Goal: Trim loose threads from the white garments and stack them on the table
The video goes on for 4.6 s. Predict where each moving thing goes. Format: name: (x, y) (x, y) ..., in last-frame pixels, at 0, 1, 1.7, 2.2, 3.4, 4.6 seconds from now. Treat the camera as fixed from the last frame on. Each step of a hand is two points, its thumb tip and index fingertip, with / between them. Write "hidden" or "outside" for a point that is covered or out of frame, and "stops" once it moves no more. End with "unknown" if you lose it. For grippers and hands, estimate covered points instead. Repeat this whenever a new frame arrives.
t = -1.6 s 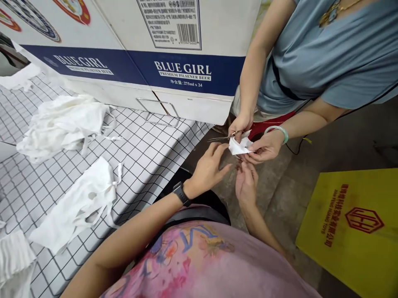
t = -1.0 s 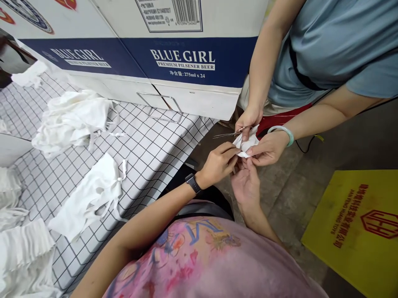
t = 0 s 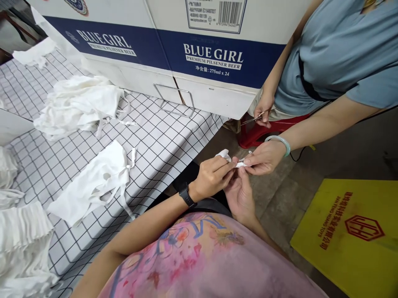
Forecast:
white strappy garment: (229, 160) (141, 182) (71, 211) outside hidden outside
white strappy garment: (92, 184) (92, 184) (92, 184) (92, 184) (76, 181) hidden
left hand: (233, 168)/(238, 165) (139, 177)/(140, 174) (35, 185)/(47, 163) outside (38, 176)/(49, 166) outside
right hand: (241, 165)/(236, 159) (148, 160)/(153, 145) (44, 167)/(47, 133) unknown

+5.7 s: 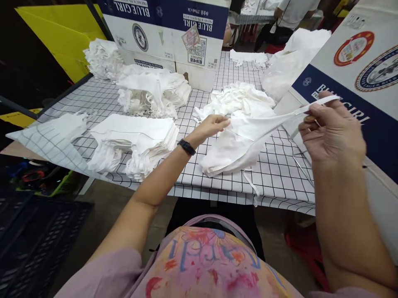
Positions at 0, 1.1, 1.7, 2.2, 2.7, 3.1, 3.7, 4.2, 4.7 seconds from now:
white strappy garment: (235, 147) (242, 157) (236, 155) (248, 162) (253, 161) (253, 145) (251, 141) (242, 129) (248, 151)
left hand: (232, 119)/(230, 124) (234, 141)/(230, 143) (218, 133)/(217, 133) (243, 166)/(241, 170) (242, 139)/(242, 142) (227, 115)/(229, 115) (242, 109)/(237, 103) (261, 101)/(256, 103) (275, 121)/(247, 130)
right hand: (307, 112)/(320, 97) (287, 134)/(292, 131) (261, 157)/(260, 160) (278, 158)/(279, 156) (276, 153)/(268, 160) (288, 144)/(282, 152) (275, 146)/(275, 139) (270, 131)/(277, 119) (253, 137)/(255, 142)

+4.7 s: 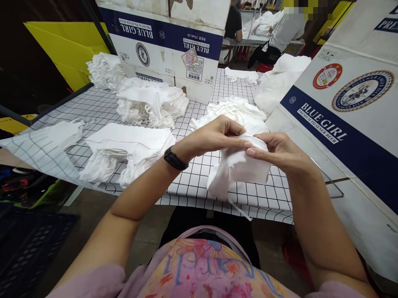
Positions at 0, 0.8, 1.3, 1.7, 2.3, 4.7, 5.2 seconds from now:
white strappy garment: (241, 164) (249, 145) (224, 170) (242, 170) (242, 173) hidden (220, 182)
left hand: (264, 139)/(240, 145) (226, 130)/(217, 132) (259, 154)/(247, 156) (246, 161)/(241, 151) (258, 157)/(244, 158) unknown
right hand: (246, 152)/(247, 156) (298, 134)/(294, 132) (241, 163)/(243, 123) (257, 143)/(257, 149) (243, 159)/(241, 154) unknown

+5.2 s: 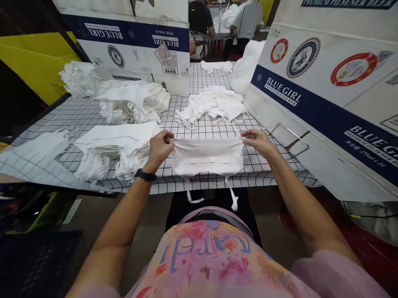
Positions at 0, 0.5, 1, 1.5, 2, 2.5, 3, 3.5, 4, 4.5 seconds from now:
white strappy garment: (208, 157) (206, 148) (201, 149) (201, 148) (201, 147) (204, 146) stops
left hand: (172, 143)/(174, 138) (196, 142)/(199, 137) (227, 154)/(232, 147) (227, 154)/(231, 148) (226, 154)/(231, 147) (213, 150)/(216, 144) (210, 146)/(215, 147) (215, 144)/(215, 144) (219, 146)/(216, 149) (216, 145)/(214, 152)
right hand: (242, 141)/(242, 136) (237, 146)/(236, 148) (222, 181)/(221, 186) (254, 211)/(252, 220) (281, 213)/(274, 214) (254, 177)/(250, 176) (227, 151)/(226, 153) (221, 145)/(223, 150) (217, 146)/(218, 150) (217, 147)/(218, 152)

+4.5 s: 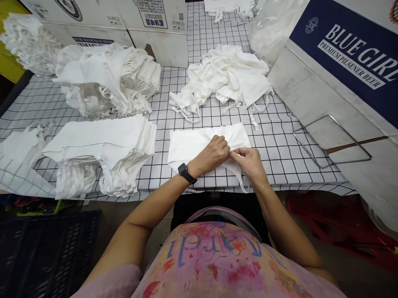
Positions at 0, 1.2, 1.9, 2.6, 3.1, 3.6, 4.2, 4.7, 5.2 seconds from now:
left hand: (227, 148)/(223, 155) (224, 150)/(224, 153) (226, 151)/(224, 154) (224, 151)/(224, 154) (224, 151)/(225, 153) (225, 151)/(224, 156) (207, 145)/(210, 140) (192, 146)/(194, 143) (196, 158)/(194, 153)
right hand: (229, 152)/(229, 158) (230, 151)/(233, 156) (225, 152)/(231, 157) (228, 153)/(232, 157) (228, 152)/(232, 157) (231, 150)/(232, 156) (257, 164)/(257, 162) (190, 201)/(189, 192) (206, 216)/(205, 209)

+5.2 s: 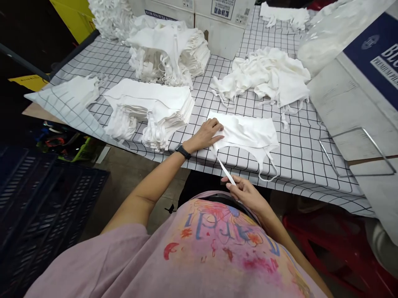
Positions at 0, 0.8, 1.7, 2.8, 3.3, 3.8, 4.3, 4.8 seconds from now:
white strappy garment: (243, 135) (239, 135) (239, 130) (236, 128) stops
left hand: (224, 137)/(223, 132) (214, 126)/(214, 115) (207, 110)/(209, 111) (231, 166)/(235, 159) (229, 164)/(234, 165) (229, 172)/(225, 178) (222, 137)/(226, 135) (224, 131)/(223, 134)
right hand: (225, 183)/(221, 182) (216, 158)/(214, 161) (215, 184)/(214, 195) (238, 161)/(233, 149) (237, 159)/(230, 156) (235, 150)/(230, 151) (234, 143)/(231, 148) (233, 141)/(228, 144)

